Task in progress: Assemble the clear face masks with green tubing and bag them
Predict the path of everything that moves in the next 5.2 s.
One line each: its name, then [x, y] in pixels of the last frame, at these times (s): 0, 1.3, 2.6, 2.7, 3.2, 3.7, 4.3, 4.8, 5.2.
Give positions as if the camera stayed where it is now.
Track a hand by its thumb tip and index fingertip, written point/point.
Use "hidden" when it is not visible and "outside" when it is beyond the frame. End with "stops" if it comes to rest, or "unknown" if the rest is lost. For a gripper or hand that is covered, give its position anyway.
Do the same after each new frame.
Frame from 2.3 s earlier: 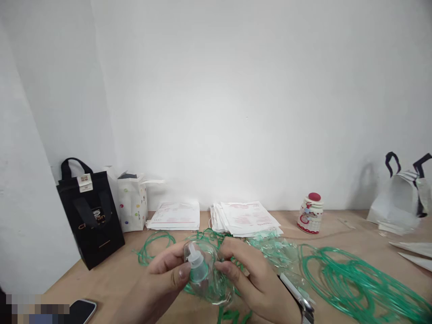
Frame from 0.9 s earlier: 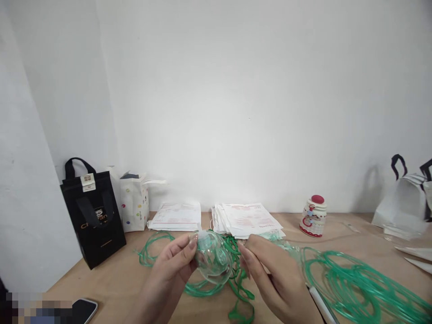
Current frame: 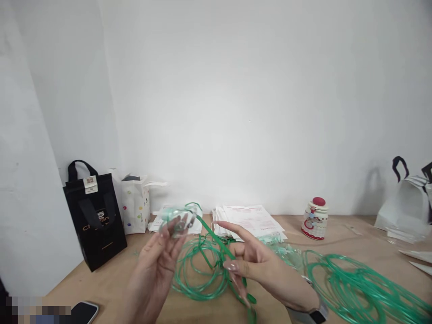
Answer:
clear face mask: [179, 222] [154, 224] [190, 250] [191, 253] [196, 263] [200, 267] [199, 278] [207, 284] [205, 279]
green elastic strap: [226, 252] [276, 234] [182, 292] [184, 292] [192, 298] [188, 303] [188, 305] [222, 297] [220, 301]
left hand: [170, 227]/[172, 219] [152, 214]/[154, 211] [186, 231]/[187, 228] [187, 233]/[189, 234] [196, 250]/[203, 249] [195, 256]/[205, 254] [199, 268]/[214, 267] [211, 279]/[223, 270] [200, 264]/[208, 259]
right hand: [230, 261]/[218, 222] [296, 214]/[285, 205] [211, 260]/[203, 283] [203, 260]/[192, 277] [208, 260]/[197, 280] [211, 258]/[209, 287] [209, 270]/[214, 303] [219, 277]/[215, 274] [223, 265]/[214, 270]

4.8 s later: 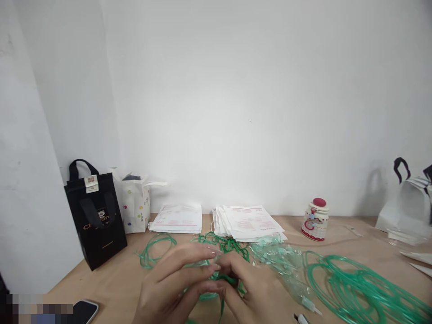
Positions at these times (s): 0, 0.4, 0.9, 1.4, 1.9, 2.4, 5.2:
clear face mask: [206, 283] [204, 278] [206, 312] [201, 308] [205, 289] [227, 267] [175, 228]
green elastic strap: [221, 297] [219, 301] [214, 284] [210, 271] [202, 256] [203, 249] [168, 272]
left hand: [211, 278]/[222, 270] [199, 263]/[207, 259] [209, 293]/[203, 306] [208, 272]/[202, 294] [195, 251]/[194, 272] [188, 250]/[188, 273] [174, 231]/[172, 227]
right hand: [219, 276]/[215, 274] [222, 264]/[213, 270] [213, 291]/[209, 311] [213, 282]/[210, 300] [220, 279]/[215, 268] [226, 253]/[226, 273] [302, 209]/[313, 230]

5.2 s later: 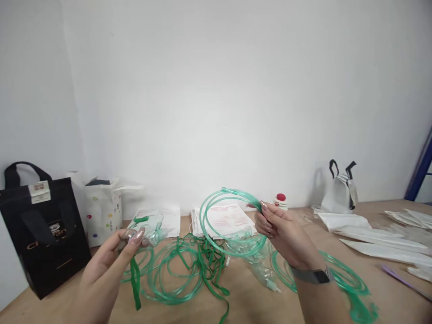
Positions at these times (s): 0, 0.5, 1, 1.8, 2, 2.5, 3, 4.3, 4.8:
clear face mask: [145, 232] [131, 232] [121, 238] [133, 242] [134, 242] [157, 242] [157, 240] [161, 242] [167, 240]
green elastic strap: [136, 279] [127, 274] [124, 283] [139, 289] [138, 291] [158, 221] [149, 294] [155, 288] [153, 292]
coil of green tubing: [233, 222] [193, 243] [189, 252] [175, 258] [175, 257] [179, 254] [184, 250] [180, 252] [186, 255]
left hand: [144, 236]/[142, 232] [137, 231]/[135, 226] [127, 235]/[128, 232] [134, 234]/[137, 234] [138, 237]/[137, 235] [168, 253]/[161, 247] [161, 243]/[162, 235] [171, 245]/[167, 239] [176, 244]/[171, 241]
right hand: [260, 203]/[269, 220] [221, 213]/[226, 227] [206, 224]/[207, 236] [190, 238]/[196, 255] [191, 236]/[197, 254] [189, 239]/[192, 253] [193, 238]/[203, 253] [193, 243]/[198, 257] [199, 223]/[196, 239]

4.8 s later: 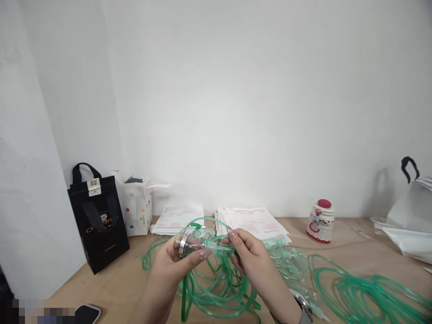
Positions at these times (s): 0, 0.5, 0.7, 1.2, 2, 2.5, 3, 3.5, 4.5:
clear face mask: [197, 243] [197, 260] [202, 278] [180, 317] hidden hidden [180, 300] [172, 300] [203, 271]
green elastic strap: [186, 295] [196, 300] [196, 302] [198, 308] [200, 319] [189, 321] [200, 310] [193, 318] [207, 262]
coil of green tubing: [216, 261] [221, 273] [215, 285] [228, 287] [232, 287] [223, 271] [205, 253] [208, 254] [200, 235]
left hand: [207, 248]/[201, 244] [198, 268]/[178, 225] [218, 296]/[213, 253] [215, 266]/[219, 270] [209, 266]/[216, 278] [199, 249]/[202, 257] [186, 231]/[185, 242] [183, 227]/[184, 246] [175, 220]/[182, 240]
right hand: [229, 228]/[226, 244] [222, 242]/[218, 258] [212, 261]/[210, 279] [234, 243]/[233, 256] [236, 248]/[236, 270] [255, 231]/[245, 232] [226, 237]/[218, 220] [228, 227]/[221, 242] [218, 236]/[210, 255]

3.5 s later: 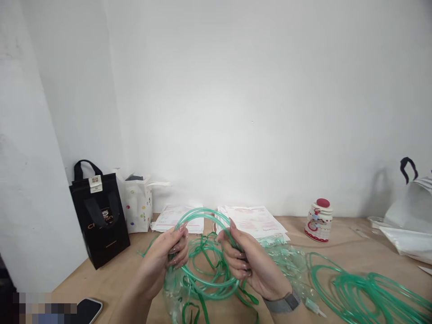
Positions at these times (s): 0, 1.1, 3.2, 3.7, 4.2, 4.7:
clear face mask: [173, 293] [203, 266] [305, 253] [289, 253] [294, 256] [250, 258]
green elastic strap: [194, 309] [207, 258] [327, 280] [325, 282] [322, 284] [251, 281]
coil of green tubing: [208, 249] [200, 231] [294, 203] [273, 208] [277, 207] [231, 222]
white printed packaging pouch: hidden hidden [206, 293] [186, 282] [183, 278] [204, 267]
left hand: [184, 223]/[185, 242] [175, 217]/[182, 236] [182, 269]/[180, 275] [228, 279]/[217, 280] [221, 278]/[214, 287] [220, 238]/[218, 248]
right hand: [228, 223]/[221, 238] [217, 232]/[210, 251] [318, 206]/[314, 228] [300, 208]/[298, 228] [303, 208]/[298, 226] [250, 219]/[246, 226]

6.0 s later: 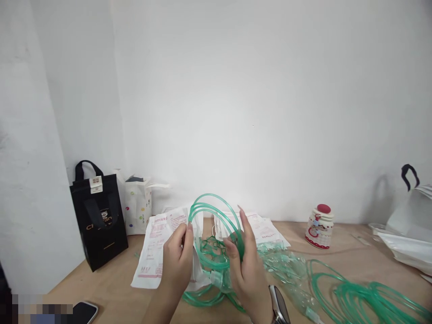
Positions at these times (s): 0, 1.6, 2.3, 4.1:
clear face mask: [221, 273] [203, 260] [212, 239] hidden
green elastic strap: [236, 243] hidden [221, 241] hidden
coil of green tubing: [215, 232] [201, 236] [205, 241] hidden
white printed packaging pouch: [165, 248] [198, 243] [204, 229] [181, 256]
left hand: [190, 227]/[186, 247] [194, 225]/[196, 211] [205, 228]/[206, 216] [218, 248]/[223, 229]
right hand: [230, 240]/[240, 212] [201, 273]/[198, 242] [215, 243]/[217, 230] [210, 255]/[196, 246]

